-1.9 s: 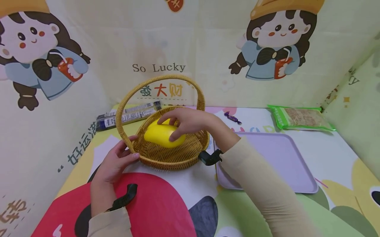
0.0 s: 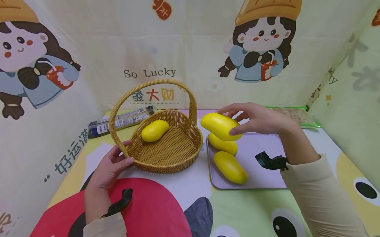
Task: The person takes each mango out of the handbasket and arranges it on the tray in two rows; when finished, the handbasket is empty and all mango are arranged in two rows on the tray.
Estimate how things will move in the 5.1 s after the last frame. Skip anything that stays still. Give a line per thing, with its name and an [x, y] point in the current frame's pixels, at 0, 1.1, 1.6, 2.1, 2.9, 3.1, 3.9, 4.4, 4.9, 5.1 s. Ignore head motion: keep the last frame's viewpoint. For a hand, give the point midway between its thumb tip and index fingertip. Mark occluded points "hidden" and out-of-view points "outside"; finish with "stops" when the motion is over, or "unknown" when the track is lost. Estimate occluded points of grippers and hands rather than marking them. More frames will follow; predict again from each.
yellow mango: [221, 126] [255, 138] [257, 143] stops
right hand: [224, 124] [258, 135] [261, 141] [262, 139] [262, 137] [261, 134] [235, 121] [209, 124] [187, 129] [179, 128]

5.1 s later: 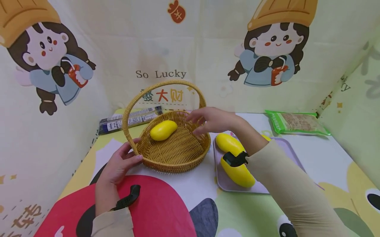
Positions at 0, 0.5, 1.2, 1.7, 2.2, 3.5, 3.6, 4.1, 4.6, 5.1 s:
yellow mango: [164, 130] [164, 130] [163, 130] [163, 130] [162, 131] [166, 139] [166, 138] [169, 131] [173, 129] [181, 127]
right hand: [189, 128] [176, 128] [167, 128] [164, 129] [162, 130] [163, 137] [162, 136] [167, 129] [171, 126] [179, 124]

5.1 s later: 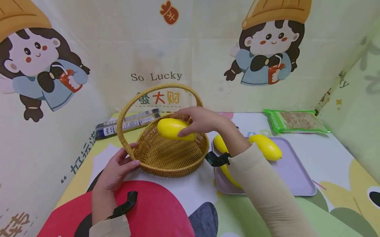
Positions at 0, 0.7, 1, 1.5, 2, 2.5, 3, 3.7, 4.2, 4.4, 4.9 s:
yellow mango: [176, 130] [188, 135] [195, 138] [209, 140] [231, 144] [252, 149] [268, 161] [274, 172] [276, 175] stops
right hand: [174, 127] [187, 133] [194, 136] [209, 139] [231, 140] [252, 147] [269, 159] [275, 170] [276, 173] [277, 172] [279, 171]

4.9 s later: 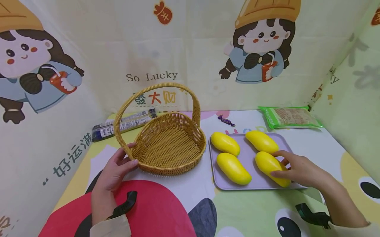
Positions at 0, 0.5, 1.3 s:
left hand: [135, 152] [135, 152] [104, 136]

